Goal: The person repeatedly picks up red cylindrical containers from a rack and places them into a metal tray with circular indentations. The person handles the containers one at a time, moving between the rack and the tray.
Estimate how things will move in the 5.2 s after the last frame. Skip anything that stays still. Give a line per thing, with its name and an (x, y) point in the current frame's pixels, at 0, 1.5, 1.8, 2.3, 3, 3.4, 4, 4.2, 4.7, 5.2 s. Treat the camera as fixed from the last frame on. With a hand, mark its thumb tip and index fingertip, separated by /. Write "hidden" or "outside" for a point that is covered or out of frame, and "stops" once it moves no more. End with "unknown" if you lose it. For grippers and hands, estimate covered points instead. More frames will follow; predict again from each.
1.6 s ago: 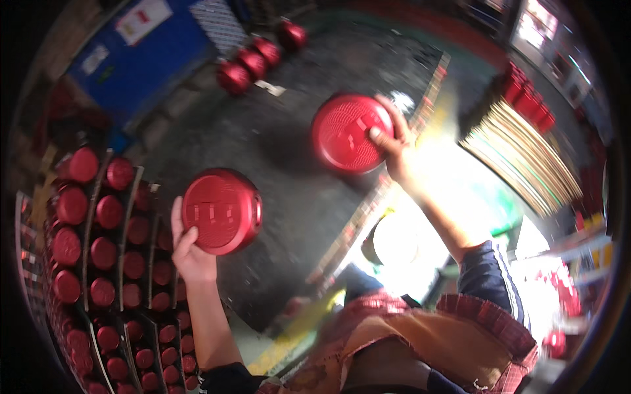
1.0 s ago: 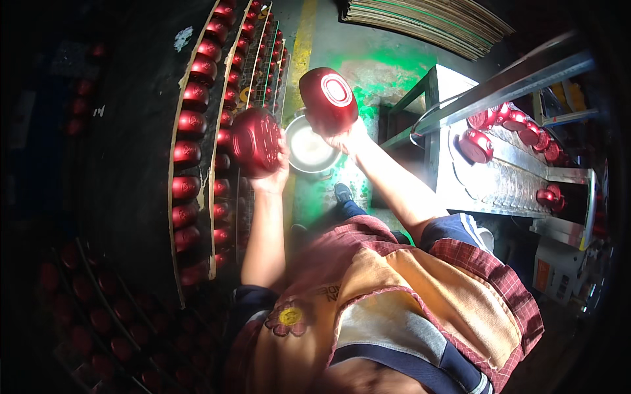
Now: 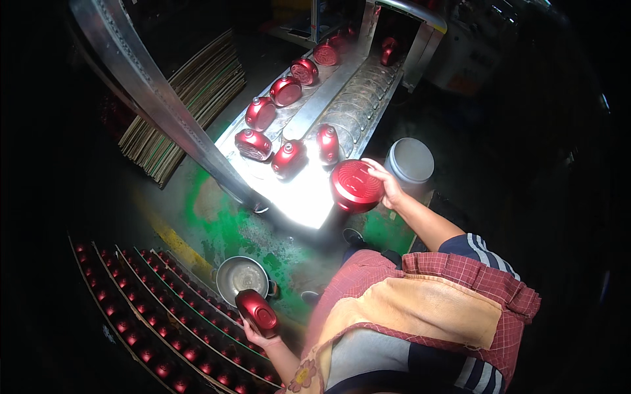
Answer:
round red bottle: (256, 312) (449, 65) (449, 65) (449, 65) hidden hidden hidden hidden hidden hidden
round red bottle: (357, 185) (429, 59) (429, 59) (429, 59) hidden hidden hidden hidden hidden hidden
round red bottle: (86, 373) (86, 373) (86, 373) (86, 373) (86, 373) (86, 373) (69, 344) (66, 346) (82, 354) (84, 334)
left hand: (242, 319)/(241, 305) (382, 121)/(374, 112) (386, 140)/(382, 131) (377, 203)/(372, 195) outside unknown
right hand: (368, 170)/(360, 161) (379, 113)/(374, 99) (385, 135)/(375, 124) (384, 205)/(371, 211) (225, 293)/(214, 295) unknown

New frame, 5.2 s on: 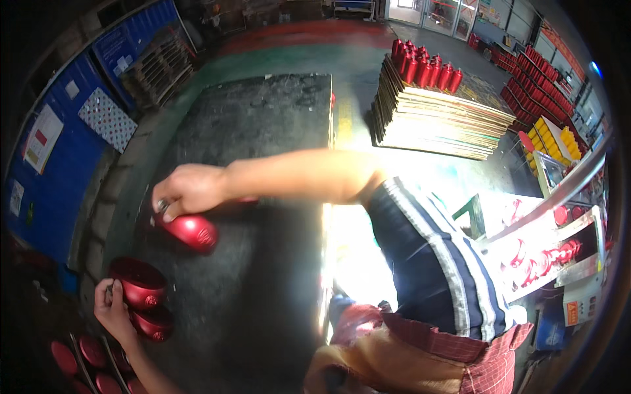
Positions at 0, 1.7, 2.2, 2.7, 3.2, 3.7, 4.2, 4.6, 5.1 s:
round red bottle: (151, 321) outside (334, 290) (375, 295) (520, 263) (526, 264) hidden hidden hidden
round red bottle: (139, 283) (240, 346) (240, 346) (240, 346) (240, 346) (240, 346) (240, 346) (201, 363) (314, 319)
round red bottle: (189, 230) (237, 336) (237, 336) (237, 336) (237, 336) (237, 336) (237, 336) (236, 316) (381, 239)
round red bottle: (246, 199) (320, 234) (392, 240) (483, 268) (534, 258) (539, 260) hidden hidden hidden
left hand: (113, 281)/(112, 279) outside (326, 292)/(342, 272) (362, 295)/(378, 274) (511, 274)/(516, 257) (521, 290)/(530, 279) (230, 379)/(198, 381) (216, 372)/(180, 368) (306, 336)/(320, 302)
right hand: (168, 223)/(160, 208) (336, 220)/(321, 202) (403, 242)/(384, 246) (494, 263)/(483, 260) (529, 267)/(537, 257) (537, 266)/(543, 257) (362, 311)/(353, 297) (251, 326)/(223, 306) (387, 234)/(372, 235)

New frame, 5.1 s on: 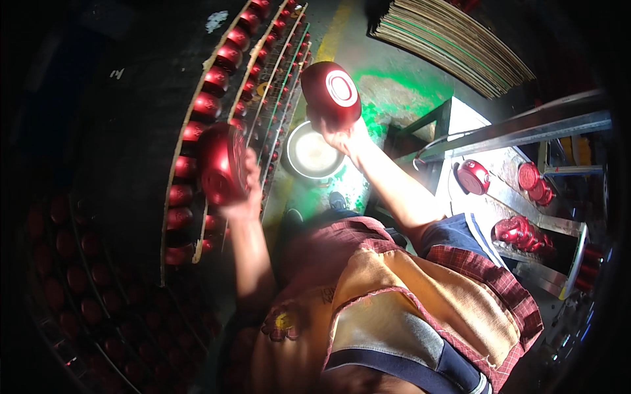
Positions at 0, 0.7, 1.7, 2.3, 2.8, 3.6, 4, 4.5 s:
round red bottle: (223, 164) (276, 166) (478, 205) (497, 223) (497, 223) hidden hidden hidden
round red bottle: (330, 96) (422, 182) (513, 225) (520, 236) (520, 236) hidden hidden hidden
large black board: (133, 143) (133, 143) (133, 143) (133, 143) (133, 143) (125, 120) (125, 131) (152, 158)
left hand: (203, 178)/(233, 145) (270, 162)/(297, 153) (473, 220)/(485, 206) (482, 235)/(495, 225) (220, 257)/(209, 246) (111, 234)/(112, 234) (104, 230)/(111, 230) (145, 256)/(153, 249)
right hand: (339, 94)/(320, 89) (440, 180)/(426, 169) (501, 223)/(517, 221) (498, 218)/(512, 220) (433, 171)/(442, 158) (238, 19)/(253, 10) (254, 4)/(252, 4) (198, 58)/(192, 49)

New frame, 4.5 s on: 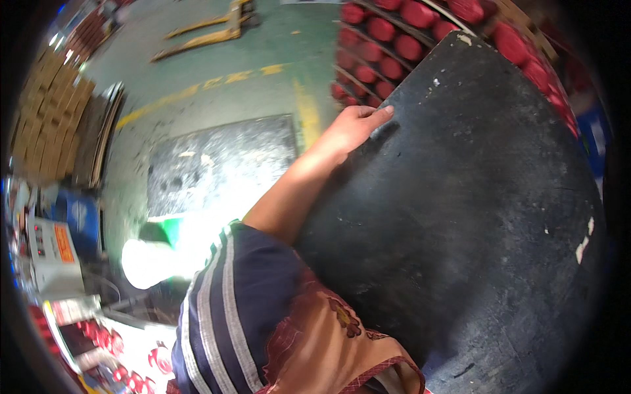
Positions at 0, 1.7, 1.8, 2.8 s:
large black board: (463, 227) (75, 110) (73, 108) (58, 99)
left hand: (394, 105)/(391, 117) (103, 249)/(113, 256) (99, 247)/(108, 254) (61, 175)/(67, 186)
right hand: (473, 329)/(485, 327) (102, 66)/(110, 48) (100, 65)/(108, 48) (84, 63)/(89, 52)

